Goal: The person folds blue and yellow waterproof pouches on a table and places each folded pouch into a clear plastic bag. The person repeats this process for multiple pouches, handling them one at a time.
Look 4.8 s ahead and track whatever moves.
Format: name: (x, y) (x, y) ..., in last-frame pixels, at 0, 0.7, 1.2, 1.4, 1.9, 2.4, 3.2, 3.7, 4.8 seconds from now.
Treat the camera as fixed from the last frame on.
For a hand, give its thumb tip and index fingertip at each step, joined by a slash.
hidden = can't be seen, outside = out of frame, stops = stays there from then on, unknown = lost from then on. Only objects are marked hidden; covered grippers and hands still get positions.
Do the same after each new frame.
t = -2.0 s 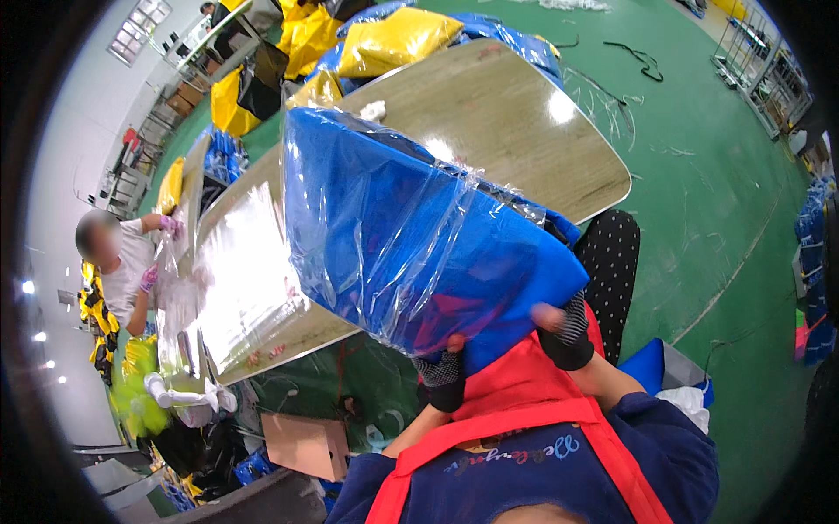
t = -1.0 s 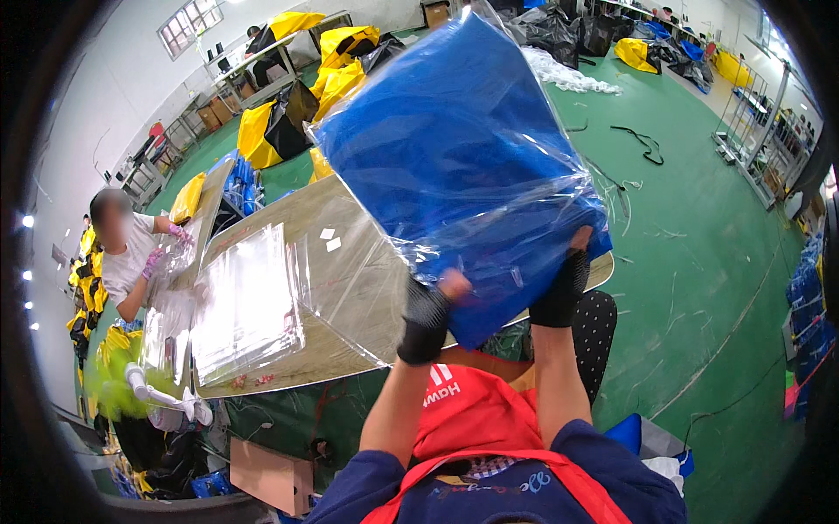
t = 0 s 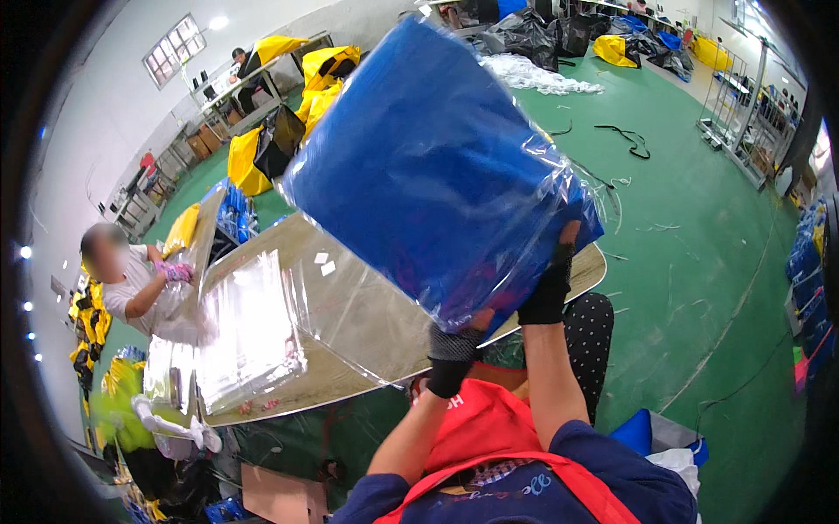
folded blue waterproof pouch: (439, 177) (457, 244) (425, 269) (441, 316) (454, 377) (437, 385) (438, 383) (448, 377) (439, 374)
clear plastic bag: (433, 168) (450, 243) (406, 264) (428, 289) (452, 368) (439, 377) (441, 373) (442, 364) (433, 362)
left hand: (490, 311)/(475, 296) (416, 298)/(334, 229) (205, 269)/(248, 243) (189, 265)/(241, 262) (432, 284)/(420, 253) (459, 307)/(460, 289) (464, 287)/(457, 286) (456, 328)/(445, 292) (356, 294)/(371, 297)
right hand: (577, 221)/(546, 210) (585, 226)/(558, 208) (589, 166)/(559, 152) (631, 188)/(592, 168) (505, 297)/(488, 279) (460, 333)/(486, 299) (480, 268)/(476, 284) (458, 252)/(457, 250) (368, 293)/(369, 288)

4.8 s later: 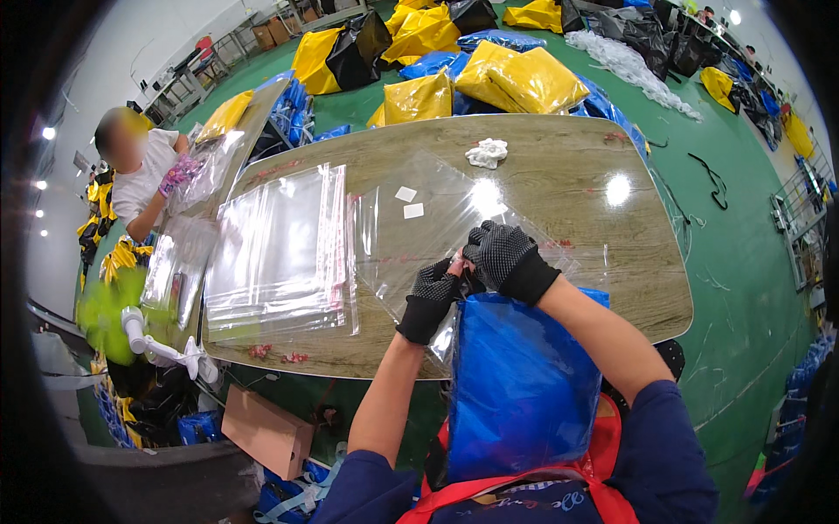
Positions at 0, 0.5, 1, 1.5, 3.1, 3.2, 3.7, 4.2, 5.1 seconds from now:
folded blue waterproof pouch: (524, 383) (504, 374) (496, 371) (527, 383) (545, 118) (590, 30) (657, 131) stops
clear plastic bag: (522, 367) (502, 361) (493, 356) (527, 379) (544, 113) (589, 27) (657, 131) stops
clear plastic bag: (439, 236) (439, 236) (439, 236) (439, 236) (439, 236) (439, 236) (465, 255) (430, 250) (381, 242)
left hand: (460, 261)/(474, 269) (387, 275)/(417, 285) (330, 285)/(349, 275) (376, 358)/(406, 363) (357, 305)/(344, 290) (351, 246)/(343, 225) (409, 209)/(399, 201) (313, 213)/(309, 218) (288, 211)/(277, 199)
right hand: (472, 263)/(474, 257) (767, 163)/(765, 158) (579, 219)/(554, 216) (623, 274)/(610, 278) (668, 119)/(644, 128) (641, 150)/(626, 154) (556, 240)/(570, 219) (560, 235)/(568, 221) (577, 233)/(575, 228)

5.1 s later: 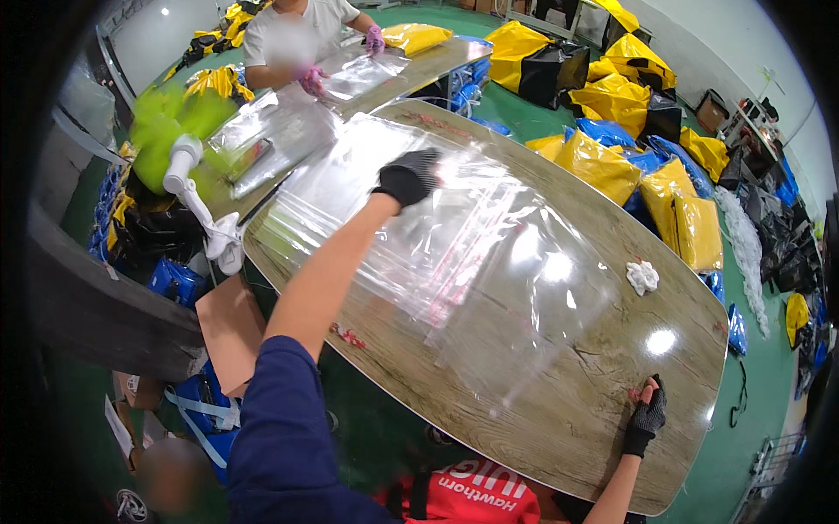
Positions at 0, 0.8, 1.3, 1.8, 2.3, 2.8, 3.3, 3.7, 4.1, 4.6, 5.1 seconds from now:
clear plastic bag: (505, 282) (403, 220) (403, 220) (403, 220) (404, 212) (422, 238) (429, 241) (409, 241) (419, 242) stops
stack of clear plastic bags: (387, 223) (387, 223) (387, 223) (387, 223) (394, 220) (393, 232) (394, 228) (387, 232) (393, 236) (394, 241) (399, 245)
left hand: (438, 180)/(434, 159) (283, 277)/(265, 277) (283, 274)/(284, 285) (312, 223)/(281, 195) (471, 182)/(468, 151) (485, 200)/(479, 168) (431, 231)/(423, 199) (377, 235)/(359, 195) (345, 154)/(329, 154) (349, 182)/(325, 161) (345, 186)/(332, 174)
right hand: (649, 386)/(647, 379) (679, 480)/(676, 478) (647, 506)/(656, 504) (634, 520)/(635, 522) (638, 521)/(634, 523) (648, 513)/(641, 512) (646, 513)/(647, 511) (645, 481)/(664, 481) (635, 468)/(659, 465) (641, 457)/(660, 450) (637, 450)/(654, 440)

